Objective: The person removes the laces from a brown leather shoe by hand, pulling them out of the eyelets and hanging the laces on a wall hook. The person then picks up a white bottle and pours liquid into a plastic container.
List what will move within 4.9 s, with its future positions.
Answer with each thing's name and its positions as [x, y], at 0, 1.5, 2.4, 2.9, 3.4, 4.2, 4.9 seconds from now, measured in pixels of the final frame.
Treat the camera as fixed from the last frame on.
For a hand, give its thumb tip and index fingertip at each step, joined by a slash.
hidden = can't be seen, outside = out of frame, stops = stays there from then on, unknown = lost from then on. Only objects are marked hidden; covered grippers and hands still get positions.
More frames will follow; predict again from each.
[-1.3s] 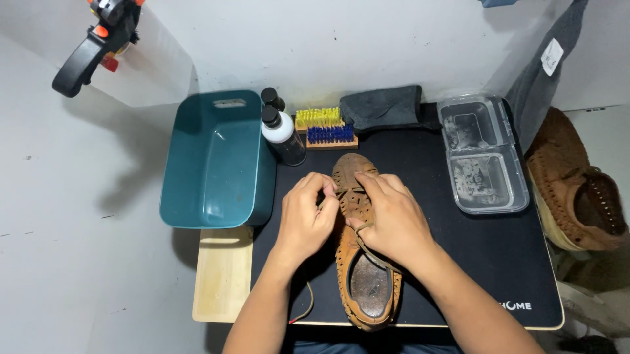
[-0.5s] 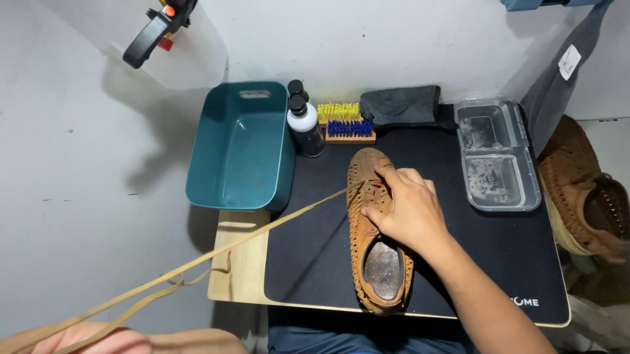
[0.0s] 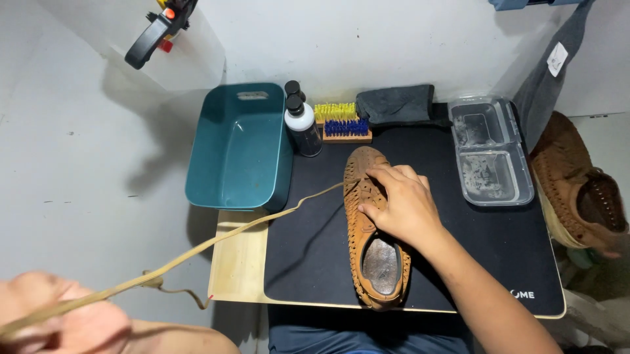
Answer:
brown shoelace: [157, 275] [324, 174] [379, 158] [393, 174] [362, 107] [347, 118] [369, 109]
left hand: [69, 306]/[83, 309] [319, 169]/[329, 172] [399, 157]/[394, 130] [392, 133]/[416, 119] [270, 93]/[304, 69] [269, 99]/[302, 65] [339, 72]/[341, 82]
right hand: [363, 208]/[369, 172] [367, 205]/[370, 177] [406, 167]/[402, 134] [395, 194]/[377, 157] [422, 160]/[404, 170] [361, 195]/[346, 151] [423, 144]/[401, 161]

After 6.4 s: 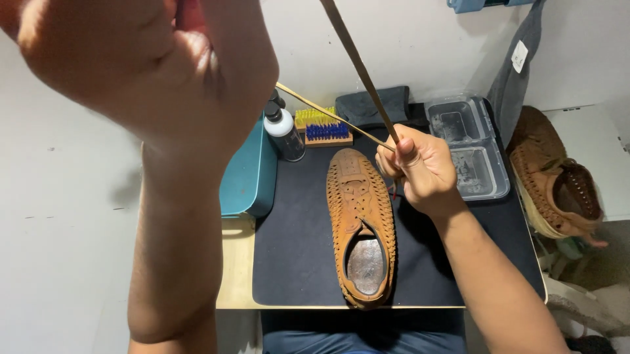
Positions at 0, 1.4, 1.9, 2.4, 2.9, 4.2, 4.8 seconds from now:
brown shoelace: [359, 74] [413, 128] [412, 108] [416, 62] [428, 37] [440, 63] [400, 69]
left hand: [258, 37]/[262, 40] [419, 146]/[433, 116] [416, 116]/[402, 135] [397, 41]/[407, 83] [406, 7]/[415, 44] [436, 29]/[433, 46] [371, 14]/[371, 11]
right hand: [402, 141]/[406, 168] [427, 126]/[448, 154] [429, 98]/[431, 133] [432, 86]/[415, 99] [440, 66]/[425, 90] [431, 84]/[418, 94] [401, 94]/[398, 114]

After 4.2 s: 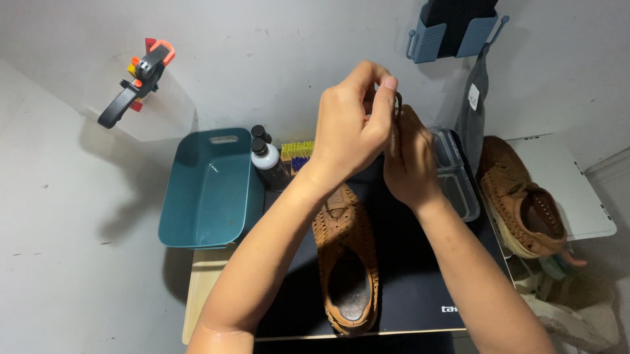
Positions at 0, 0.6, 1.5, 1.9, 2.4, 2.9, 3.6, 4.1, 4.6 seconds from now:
brown shoelace: [397, 106] [366, 110] [401, 75] [409, 32] [407, 54] [402, 83] stops
left hand: [388, 81]/[388, 93] [338, 68]/[338, 65] [382, 90]/[393, 79] [395, 40]/[391, 46] [401, 63]/[390, 67] [388, 87]/[378, 96] [349, 239]/[328, 230] [306, 268]/[306, 253] [326, 262]/[331, 246]
right hand: [392, 122]/[383, 130] [370, 130]/[369, 146] [405, 67]/[407, 81] [424, 41]/[429, 50] [414, 53]/[429, 63] [411, 85]/[420, 83] [356, 280]/[360, 248] [381, 260]/[377, 244] [376, 262]/[371, 248]

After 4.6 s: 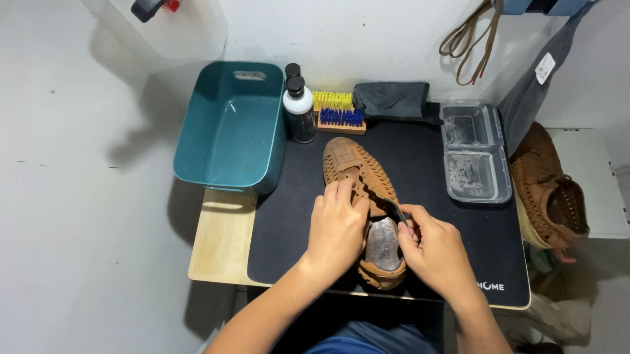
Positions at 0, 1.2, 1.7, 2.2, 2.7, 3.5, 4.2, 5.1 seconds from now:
white bottle with black label and cap: [300, 112] [318, 105] [350, 113] [512, 181] [553, 184] [596, 164] [594, 153] [599, 155]
left hand: [348, 221]/[358, 205] [325, 99]/[319, 72] [367, 89]/[363, 69] [534, 127]/[555, 104] [564, 94]/[568, 119] [471, 116]/[474, 110] [400, 128]/[406, 122] [397, 132]/[403, 126]
right hand: [403, 228]/[399, 214] [391, 207]/[396, 191] [402, 188]/[423, 162] [485, 197]/[510, 168] [564, 200]/[565, 188] outside/[607, 162] [610, 135]/[605, 138] [629, 140]/[609, 151]

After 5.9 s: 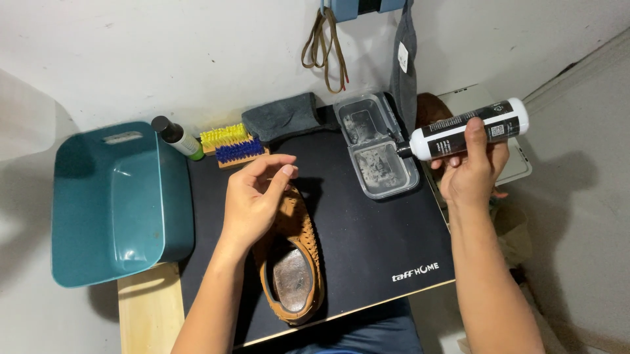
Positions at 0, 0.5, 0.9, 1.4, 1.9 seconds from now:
white bottle with black label and cap: [467, 131] [470, 129] [466, 130] [465, 138] [469, 146]
left hand: [289, 168]/[294, 160] [301, 169]/[305, 159] [310, 166]/[314, 157] [379, 166]/[374, 141] [408, 162]/[392, 125]
right hand: [478, 119]/[468, 128] [484, 118]/[477, 125] [473, 117]/[471, 123] [482, 121]/[465, 137] [486, 129]/[470, 146]

